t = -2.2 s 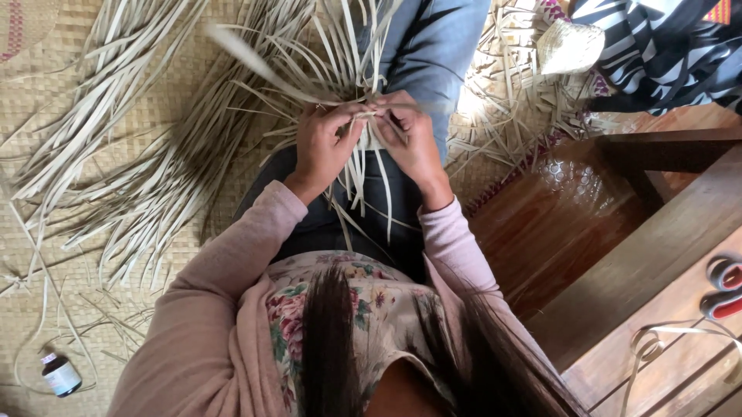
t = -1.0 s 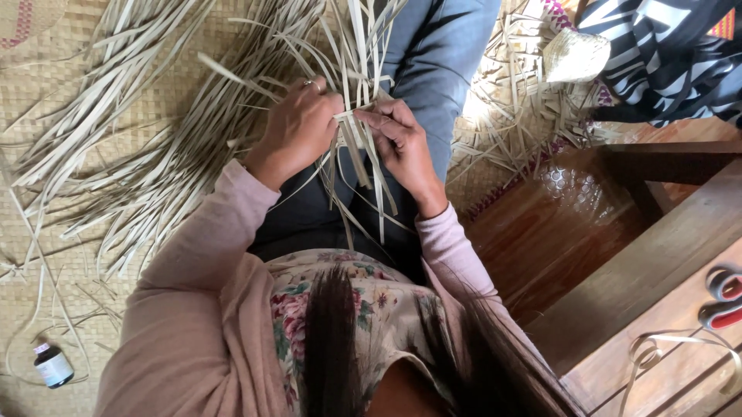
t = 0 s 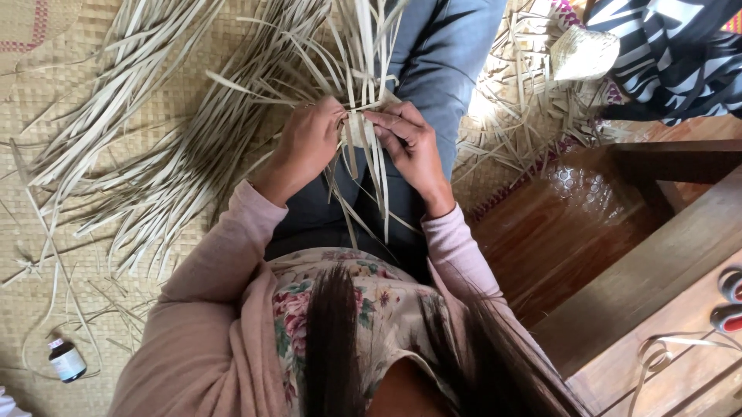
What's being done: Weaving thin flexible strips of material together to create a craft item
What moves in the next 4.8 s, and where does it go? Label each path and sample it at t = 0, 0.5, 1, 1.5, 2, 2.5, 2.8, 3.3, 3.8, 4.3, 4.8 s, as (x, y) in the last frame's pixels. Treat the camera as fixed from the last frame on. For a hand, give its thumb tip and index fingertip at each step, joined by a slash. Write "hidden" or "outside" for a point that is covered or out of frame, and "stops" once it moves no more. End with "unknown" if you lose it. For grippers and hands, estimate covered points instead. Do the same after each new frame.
partly woven straw basket with loose strips: (358, 120) (359, 122) (365, 122) (378, 121) (375, 124) stops
left hand: (338, 119)/(342, 110) (350, 123)/(348, 116) (355, 117)/(352, 118) (366, 120)/(364, 119) (367, 130)/(364, 131) (362, 130)/(364, 131) (364, 126)/(364, 127) (370, 130)/(369, 132) (373, 132)/(360, 141) (363, 118)/(356, 129) (375, 127)/(367, 135)
right hand: (376, 126)/(366, 111) (377, 127)/(368, 114) (381, 126)/(372, 113) (366, 147)/(396, 107) (381, 140)/(382, 132) (369, 146)/(368, 144) (379, 148)/(380, 140) (379, 133)/(374, 134) (374, 129)/(372, 121) (377, 140)/(380, 129) (381, 119)/(379, 117)

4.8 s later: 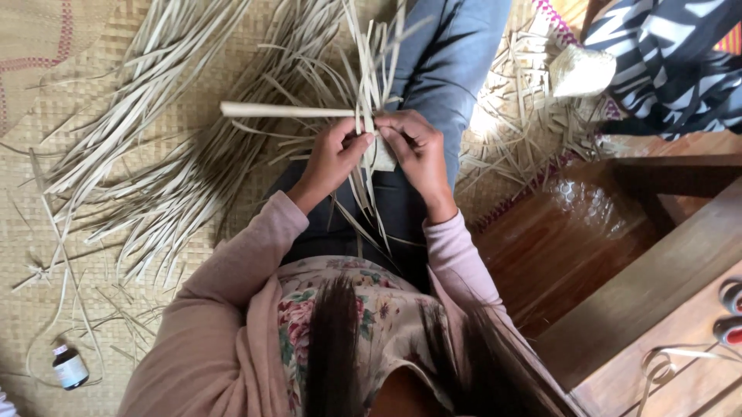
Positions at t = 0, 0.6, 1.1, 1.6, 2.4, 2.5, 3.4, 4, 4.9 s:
partly woven straw basket with loose strips: (372, 137) (368, 137) (372, 141) (374, 140) (374, 147) (373, 145) (353, 136) (356, 114) (348, 132)
left hand: (374, 137)/(366, 145) (365, 132)/(358, 150) (373, 134)/(369, 147) (374, 135)/(367, 152) (373, 144)/(361, 155) (374, 150)/(361, 155) (373, 143)/(371, 126) (354, 126)/(366, 117) (359, 116)/(341, 100)
right hand: (380, 129)/(378, 127) (378, 150)/(374, 138) (377, 124)/(371, 122) (377, 130)/(383, 123) (383, 162)/(388, 153) (381, 147)/(386, 135) (364, 132)/(362, 126) (361, 135)/(361, 115) (339, 154)/(346, 152)

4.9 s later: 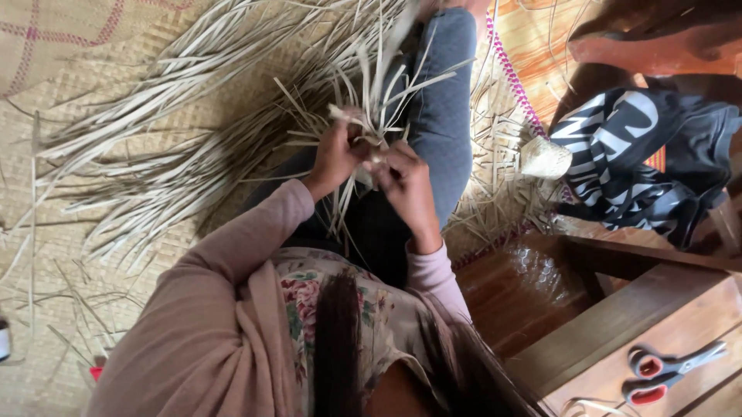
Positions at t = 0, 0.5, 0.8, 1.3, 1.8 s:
partly woven straw basket with loose strips: (370, 153) (374, 138) (374, 142) stops
left hand: (379, 142)/(368, 124) (379, 128)/(372, 114) (345, 110)/(344, 103) (366, 134)/(362, 130) (360, 137)/(357, 142)
right hand: (362, 170)/(368, 170) (374, 143)/(390, 133) (382, 143)/(382, 136) (376, 147)/(377, 139) (379, 165)/(394, 137)

